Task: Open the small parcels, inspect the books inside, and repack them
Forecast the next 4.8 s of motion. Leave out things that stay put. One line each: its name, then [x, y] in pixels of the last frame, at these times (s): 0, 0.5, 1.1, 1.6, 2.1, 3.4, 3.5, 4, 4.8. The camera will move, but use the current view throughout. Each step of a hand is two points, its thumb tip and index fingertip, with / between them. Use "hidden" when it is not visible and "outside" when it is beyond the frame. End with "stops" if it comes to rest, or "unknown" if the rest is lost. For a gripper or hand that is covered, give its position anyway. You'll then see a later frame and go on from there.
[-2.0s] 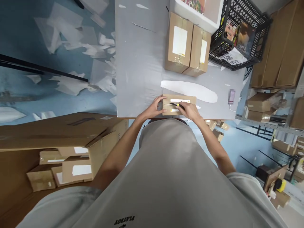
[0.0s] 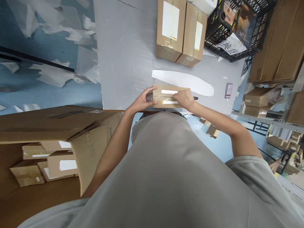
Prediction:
small cardboard parcel: [171, 97] [169, 97] [170, 99] [160, 97] [175, 97] [177, 96] [177, 96] [178, 96] [175, 94]
black and yellow utility knife: [180, 97] [194, 99] [196, 101] [188, 103] [196, 100] [166, 104] [166, 102] [166, 107] [196, 101]
left hand: [158, 102]/[156, 88] [157, 97]/[153, 89] [158, 91]/[151, 91] [135, 89]/[135, 94] unknown
right hand: [178, 97]/[177, 98] [193, 98]/[192, 99] [194, 100]/[195, 101] [183, 97]/[180, 100] [188, 96]/[188, 95] [167, 108]/[169, 101] [167, 108]/[169, 101] [168, 111]/[167, 109] [193, 102]/[192, 102]

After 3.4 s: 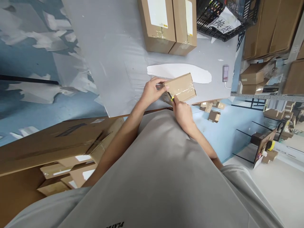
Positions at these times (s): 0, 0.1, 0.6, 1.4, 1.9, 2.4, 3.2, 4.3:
small cardboard parcel: [181, 89] [180, 88] [181, 89] [177, 87] [178, 85] [176, 85] [175, 84] [178, 85]
black and yellow utility knife: [171, 99] [170, 97] [171, 102] [199, 90] [195, 89] [192, 90] [193, 92] [192, 94]
left hand: [170, 87]/[168, 82] [170, 86]/[168, 82] [169, 86]/[166, 82] [168, 81]/[161, 77] [190, 86]/[187, 84] [188, 86]/[187, 83] [190, 86]/[190, 83] [189, 88]/[187, 83]
right hand: [173, 102]/[173, 95] [173, 102]/[173, 96] [175, 105]/[173, 104] [196, 91]/[195, 91] [195, 90]/[190, 90] [193, 92]/[188, 91] [193, 93]/[191, 91] [193, 98]/[191, 99]

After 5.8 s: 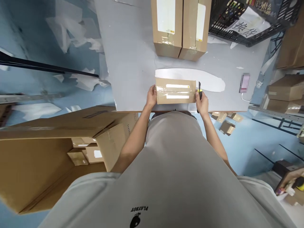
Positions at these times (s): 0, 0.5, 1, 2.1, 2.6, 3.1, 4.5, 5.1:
small cardboard parcel: [176, 91] [174, 93] [175, 93] [176, 93] [175, 93] [175, 93] [178, 95] [176, 98]
black and yellow utility knife: [200, 91] [182, 95] [170, 97] [175, 94] [195, 93] [198, 94] [198, 98] [186, 106]
left hand: [157, 87]/[157, 84] [158, 98]/[157, 85] [163, 102]/[163, 90] [161, 101]/[161, 89] [161, 100]/[158, 89] [164, 98]/[159, 88] [164, 101]/[164, 91] [164, 90]/[164, 87]
right hand: [196, 90]/[194, 91] [180, 96]/[181, 94] [168, 99]/[171, 96] [176, 94]/[176, 93] [200, 95]/[195, 93] [200, 95]/[198, 94] [190, 96]/[192, 95] [181, 107]/[183, 105]

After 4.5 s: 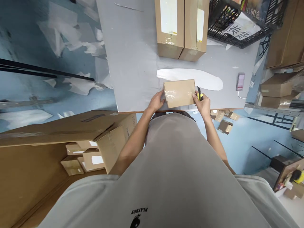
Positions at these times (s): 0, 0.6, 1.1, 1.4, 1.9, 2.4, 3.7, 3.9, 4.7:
black and yellow utility knife: [199, 95] [189, 101] [170, 102] [169, 102] [167, 105] [187, 105] [201, 98] [201, 98] [198, 99]
left hand: [166, 100]/[166, 90] [167, 88]/[168, 84] [167, 88]/[168, 85] [167, 88]/[168, 85] [167, 87]/[169, 85] [168, 87]/[167, 84] [189, 97]/[191, 92] [189, 97]/[191, 91] [191, 105]/[192, 91]
right hand: [193, 93]/[194, 93] [185, 103]/[187, 101] [170, 105]/[168, 103] [169, 105]/[168, 102] [168, 109]/[169, 106] [186, 107]/[184, 104] [197, 101]/[194, 97] [197, 101]/[194, 97] [195, 103]/[193, 102]

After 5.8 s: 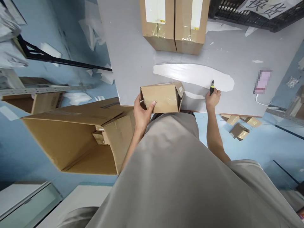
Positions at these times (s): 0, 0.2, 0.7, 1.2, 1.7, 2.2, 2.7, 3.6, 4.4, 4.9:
small cardboard parcel: [159, 96] [159, 96] [159, 95] [172, 86] [171, 84] [172, 83] [176, 89] [189, 77] stops
black and yellow utility knife: [212, 89] [210, 95] stops
yellow book with blue spine: hidden hidden hidden [158, 94] [158, 94] [168, 95] [184, 90] hidden [45, 97] [92, 105]
right hand: [209, 93]/[212, 89] [196, 90]/[195, 89] [186, 90]/[184, 92] [190, 83]/[193, 81] [182, 79]/[183, 69] [177, 89]/[178, 80] [196, 93]/[195, 84] [184, 90]/[183, 82] [153, 94]/[164, 85] [144, 104]/[161, 90]

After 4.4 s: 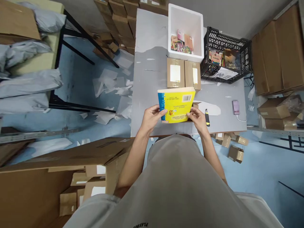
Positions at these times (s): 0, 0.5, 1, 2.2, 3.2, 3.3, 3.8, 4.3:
yellow book with blue spine: [176, 106] [172, 115] [174, 116] [218, 118] [227, 122] [228, 121] [225, 122] [228, 129]
left hand: [168, 111]/[167, 109] [163, 113]/[164, 105] [169, 117]/[168, 115] [198, 119]/[192, 119] [189, 118]/[182, 115] [189, 118]/[181, 115] [188, 119]/[179, 108] [191, 123]/[185, 112]
right hand: [186, 113]/[187, 109] [186, 117]/[187, 111] [188, 114]/[188, 109] [206, 110]/[200, 107] [208, 115]/[199, 112] [208, 115]/[201, 111] [210, 115]/[207, 105] [215, 116]/[207, 111]

